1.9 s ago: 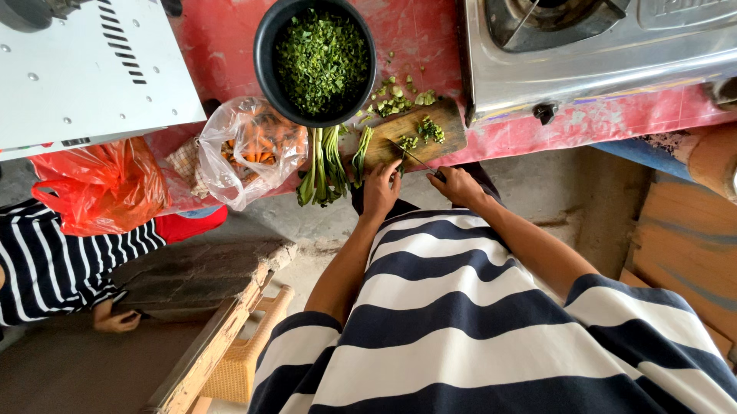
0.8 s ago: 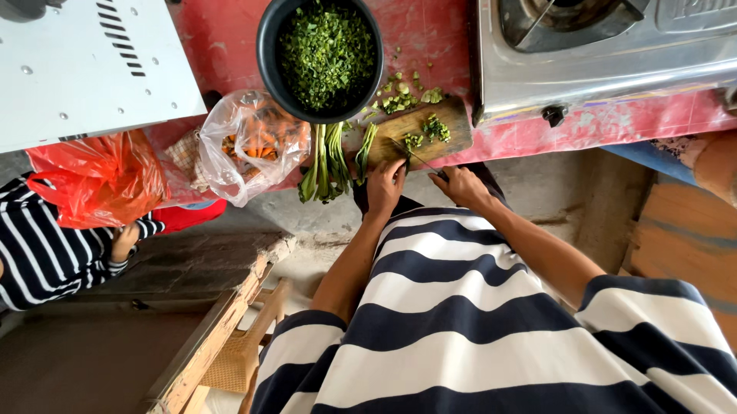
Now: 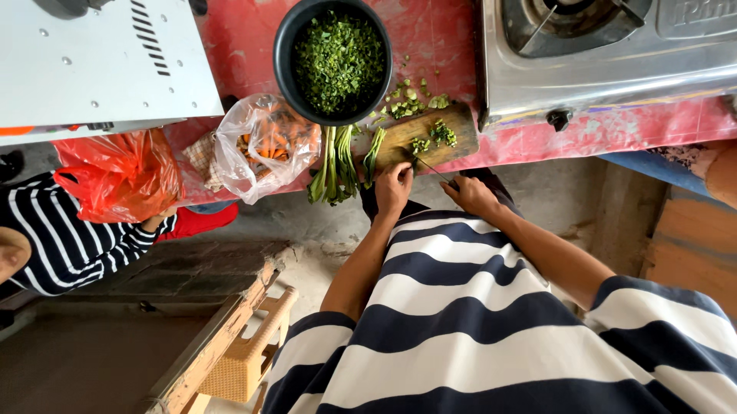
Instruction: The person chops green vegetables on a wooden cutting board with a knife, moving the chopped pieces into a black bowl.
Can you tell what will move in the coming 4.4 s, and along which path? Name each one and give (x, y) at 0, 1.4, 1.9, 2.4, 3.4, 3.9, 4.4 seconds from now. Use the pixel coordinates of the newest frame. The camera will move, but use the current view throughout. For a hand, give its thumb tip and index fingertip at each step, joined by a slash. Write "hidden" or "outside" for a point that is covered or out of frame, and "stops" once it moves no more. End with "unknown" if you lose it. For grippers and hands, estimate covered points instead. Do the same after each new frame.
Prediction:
black-handled kitchen knife: (428, 167) (441, 158) (441, 161) (435, 158) (436, 163) (431, 150) (437, 160)
green vegetable stalk: (412, 163) (421, 148) (423, 151) (417, 152) (417, 149) (414, 152) (418, 144)
left hand: (410, 170)/(408, 164) (412, 166)/(419, 160) (409, 165)/(423, 154) (408, 170)/(415, 159) (408, 169)/(416, 154) (410, 172)/(412, 153) (413, 169)/(413, 145)
right hand: (446, 192)/(442, 185) (443, 183)/(455, 192) (443, 183)/(454, 187) (439, 181)/(451, 187) (440, 184)/(450, 191) (436, 171)/(448, 177) (441, 180)/(452, 187)

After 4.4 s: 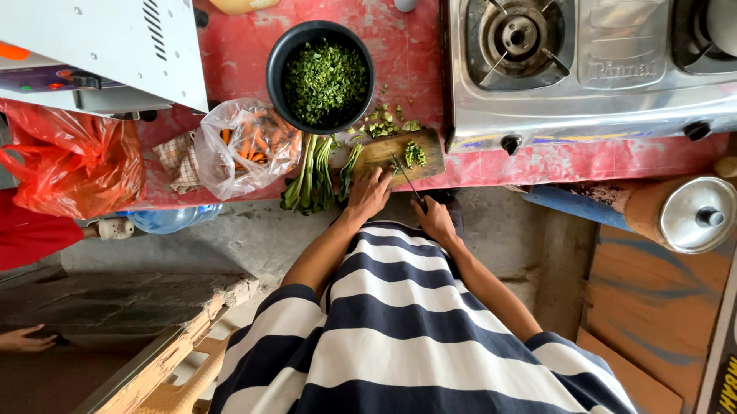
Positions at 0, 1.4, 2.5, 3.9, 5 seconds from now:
left hand: (388, 191)/(390, 168) (384, 204)/(386, 172) (387, 209)/(395, 177) (380, 207)/(391, 175) (377, 208)/(387, 174)
right hand: (413, 202)/(422, 210) (406, 204)/(416, 212) (406, 194)/(414, 199) (404, 192)/(414, 194) (409, 208)/(418, 211)

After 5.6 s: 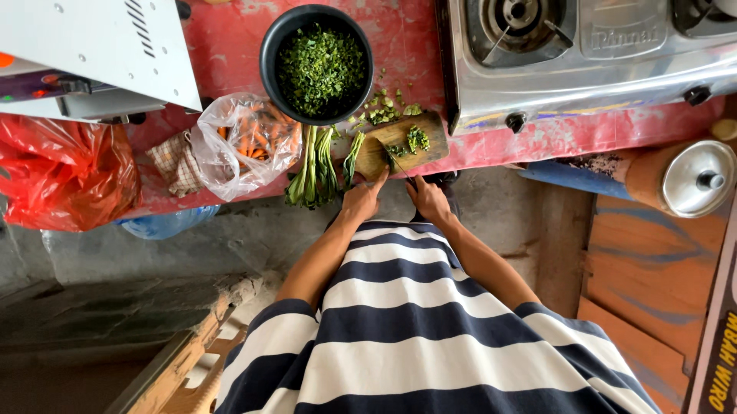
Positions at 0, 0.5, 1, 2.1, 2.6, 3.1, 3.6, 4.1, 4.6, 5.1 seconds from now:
black-handled kitchen knife: (400, 168) (404, 176) (397, 174) (401, 178) (412, 173) (408, 178) (413, 169) (413, 168) (426, 168) (419, 173)
green vegetable stalk: (352, 156) (352, 156) (352, 156) (352, 156) (352, 156) (352, 156) (352, 156) (352, 156) (365, 151) (367, 152)
left hand: (376, 202)/(386, 166) (379, 206)/(381, 166) (381, 206)/(381, 167) (380, 207)/(384, 168) (377, 203)/(383, 166) (379, 200)/(385, 165) (384, 191)/(386, 159) (379, 161)/(380, 140) (372, 168)/(368, 144) (369, 156)/(364, 146)
right hand: (408, 186)/(417, 183) (412, 195)/(421, 197) (407, 192)/(418, 193) (409, 197)/(420, 199) (417, 196)/(426, 202) (414, 200)/(425, 205) (417, 191)/(426, 195) (417, 188)/(425, 191) (425, 186)/(432, 190) (422, 195)/(429, 203)

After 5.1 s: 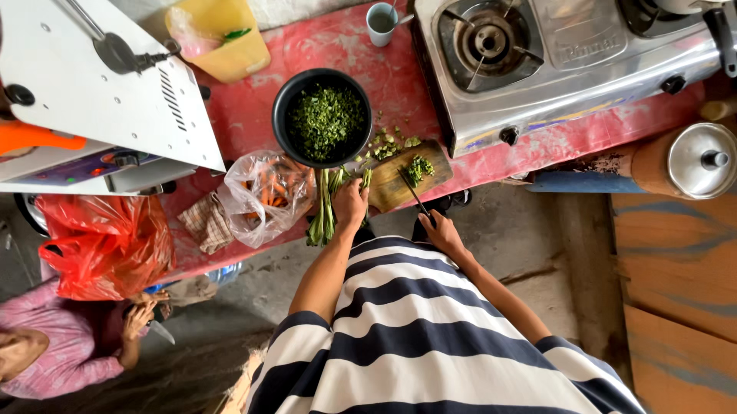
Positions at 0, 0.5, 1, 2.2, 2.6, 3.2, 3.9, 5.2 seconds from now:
black-handled kitchen knife: (416, 197) (411, 201) (417, 198) (414, 201) (410, 206) (403, 199) (402, 198) (402, 205)
green vegetable stalk: (364, 184) (352, 183) (350, 188) (376, 195) stops
left hand: (367, 189)/(361, 180) (360, 192)/(356, 190) (359, 197)/(356, 197) (382, 204)/(382, 204) stops

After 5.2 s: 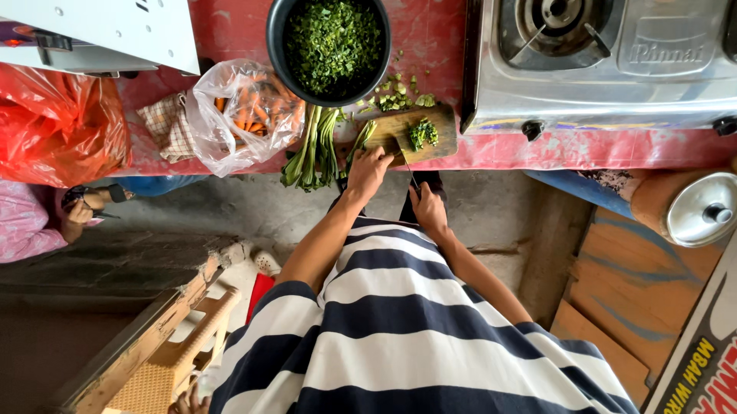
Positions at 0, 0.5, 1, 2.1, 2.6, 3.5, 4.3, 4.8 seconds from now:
black-handled kitchen knife: (408, 167) (405, 170) (403, 164) (402, 164) (405, 164) (412, 164) (419, 158) (404, 152)
right hand: (411, 189)/(420, 192) (409, 193)/(419, 198) (407, 187)/(417, 193) (406, 188)/(416, 191) (406, 185)/(416, 189) (415, 183)/(425, 187) (421, 181)/(431, 189) (407, 175)/(417, 178)

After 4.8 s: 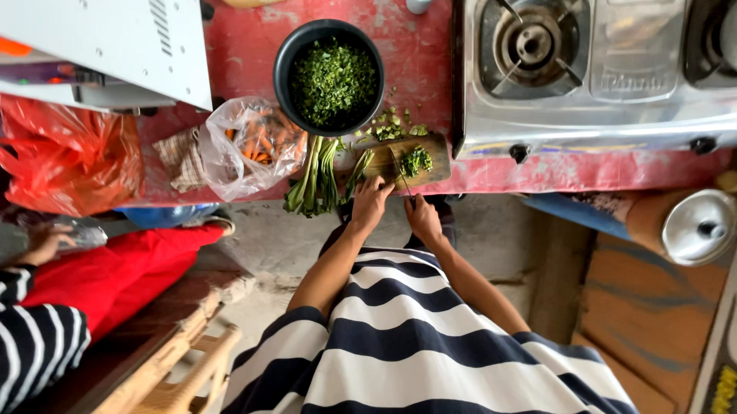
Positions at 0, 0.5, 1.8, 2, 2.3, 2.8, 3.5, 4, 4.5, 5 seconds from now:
black-handled kitchen knife: (403, 179) (390, 179) (383, 191) (382, 186) (398, 191) (404, 194) (396, 190) (393, 186) (396, 185) (403, 185)
green vegetable stalk: (391, 183) (382, 185) (374, 186) (377, 186) (379, 186) (386, 177) (386, 179) (388, 178) (388, 175) (387, 172)
left hand: (382, 194)/(392, 183) (377, 196)/(383, 186) (371, 191)/(375, 185) (370, 193)/(375, 187) (373, 192)/(378, 187) (380, 183)/(383, 179) stops
right hand: (406, 200)/(416, 203) (394, 201)/(403, 205) (386, 213)/(393, 220) (383, 203)/(392, 207) (398, 207)/(406, 211) (405, 213)/(411, 216) (399, 211)/(403, 215) (397, 206)/(401, 210) (404, 204)/(411, 208) (403, 203)/(409, 208)

